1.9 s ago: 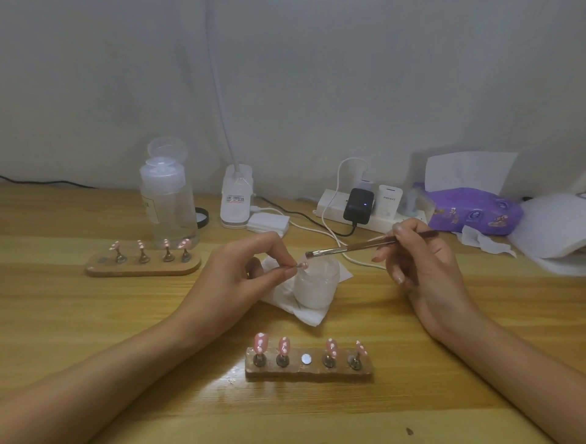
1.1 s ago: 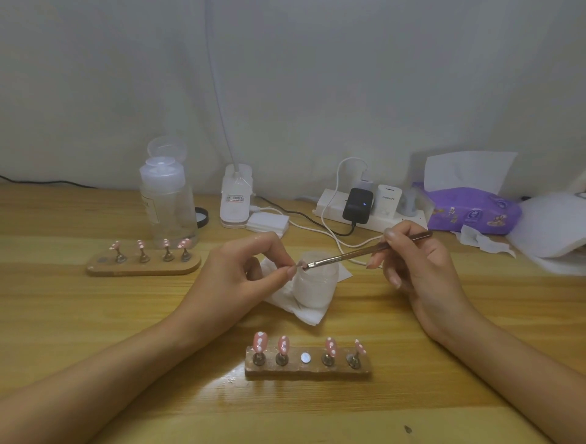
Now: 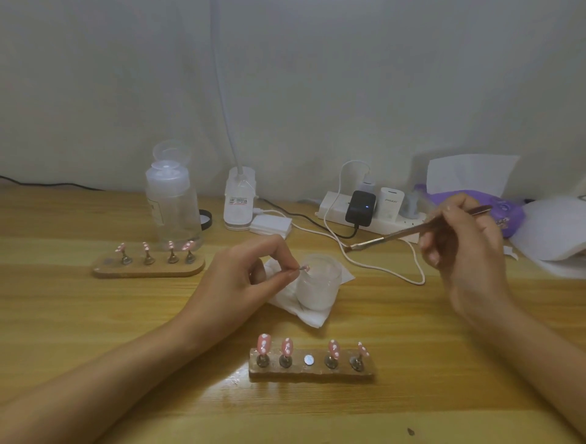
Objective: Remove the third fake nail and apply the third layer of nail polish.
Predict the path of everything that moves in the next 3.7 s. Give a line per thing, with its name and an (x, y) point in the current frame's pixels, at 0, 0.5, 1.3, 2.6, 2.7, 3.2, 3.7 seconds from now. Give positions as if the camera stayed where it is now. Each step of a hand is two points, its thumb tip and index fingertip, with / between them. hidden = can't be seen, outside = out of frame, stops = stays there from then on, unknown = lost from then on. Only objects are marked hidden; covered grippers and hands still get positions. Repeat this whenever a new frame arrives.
brown-handled nail brush: (418, 229) (421, 235) (369, 251) (377, 254) (379, 250) (386, 249) (382, 254)
pink dotted fake nail on metal peg: (305, 268) (306, 268) (306, 268) (305, 268) (305, 268) (302, 251) (323, 311)
left hand: (296, 273)/(293, 275) (295, 274)/(293, 274) (297, 273)/(294, 274) (297, 274)/(293, 276) (297, 275)/(294, 277) (294, 255)/(295, 249) (318, 309)/(315, 292)
right hand: (439, 203)/(438, 214) (435, 210)/(443, 203) (400, 224)/(397, 243) (402, 225)/(402, 244) (408, 223)/(408, 242) (411, 222)/(409, 241) (404, 226)/(404, 244)

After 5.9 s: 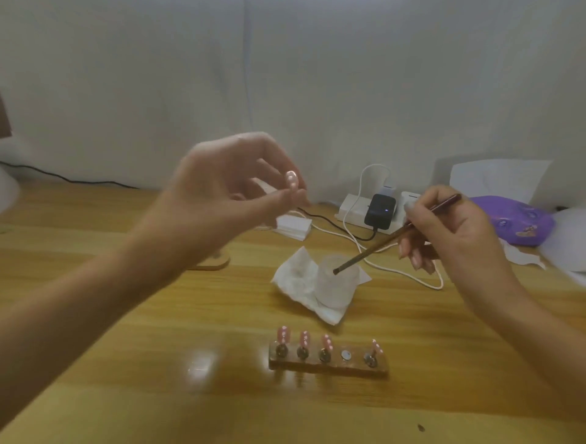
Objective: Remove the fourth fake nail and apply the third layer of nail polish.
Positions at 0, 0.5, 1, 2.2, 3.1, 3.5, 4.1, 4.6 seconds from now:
brown-handled nail brush: (397, 233) (389, 241) (398, 254) (392, 250) (390, 252) (393, 253) (395, 248) (392, 254)
pink dotted fake nail on metal peg: hidden (322, 241) (321, 265) stops
right hand: (410, 200)/(414, 221) (402, 210)/(402, 229) (426, 229)/(425, 247) (421, 228)/(415, 245) stops

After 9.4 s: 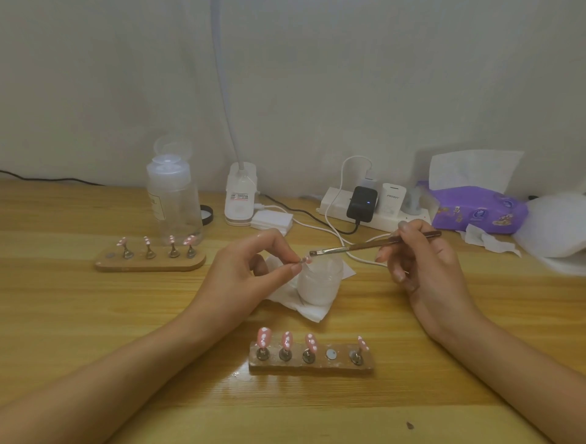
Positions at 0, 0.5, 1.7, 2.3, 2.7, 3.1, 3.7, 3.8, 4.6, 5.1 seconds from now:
brown-handled nail brush: (375, 244) (373, 246) (408, 237) (428, 240) (372, 245) stops
right hand: (401, 218)/(397, 237) (399, 221)/(396, 239) (435, 205)/(433, 227) (447, 214)/(450, 207) (403, 219)/(393, 236) (402, 219)/(395, 238) stops

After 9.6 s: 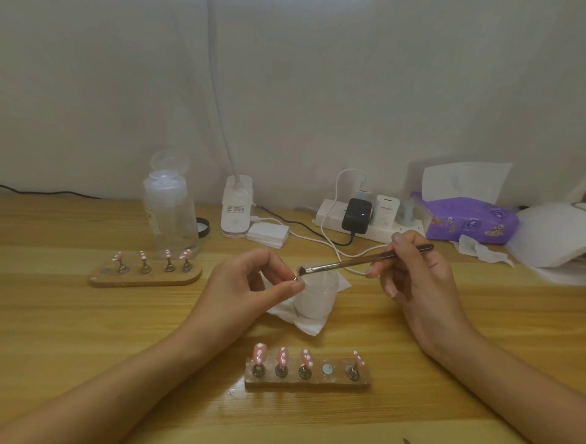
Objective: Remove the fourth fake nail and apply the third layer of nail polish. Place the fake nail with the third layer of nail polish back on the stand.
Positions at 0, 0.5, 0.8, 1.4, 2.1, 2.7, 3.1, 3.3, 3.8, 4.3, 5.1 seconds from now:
brown-handled nail brush: (367, 259) (372, 257) (370, 257) (373, 259) (377, 257) (374, 261) (377, 259) (379, 259) (378, 261) (375, 261) (389, 254)
pink dotted fake nail on metal peg: (299, 274) (300, 272) (300, 274) (303, 276) (303, 277) (302, 276) (286, 241) (351, 312) (352, 378) (329, 359) (329, 365)
small pink dotted fake nail on metal peg: (354, 366) (354, 366) (354, 366) (354, 366) (354, 366) (354, 366) (354, 366) (354, 366) (354, 366) (354, 366) (365, 301)
left hand: (304, 284)/(295, 281) (304, 285)/(295, 282) (303, 286)/(295, 283) (296, 283)/(293, 282) (297, 283)/(292, 284) (299, 284)/(292, 284) (297, 248)/(290, 246) (359, 319)/(352, 313) (365, 387)/(355, 376) (346, 360)/(341, 349) (372, 309)/(372, 301)
right hand: (399, 233)/(391, 251) (401, 231)/(395, 250) (402, 232)/(395, 250) (402, 231)/(394, 251) (407, 230)/(398, 249) (400, 233)/(394, 253) (403, 232)/(400, 253) (404, 232)/(400, 253) (402, 233)/(400, 254) (402, 233)/(399, 254) (411, 224)/(405, 247)

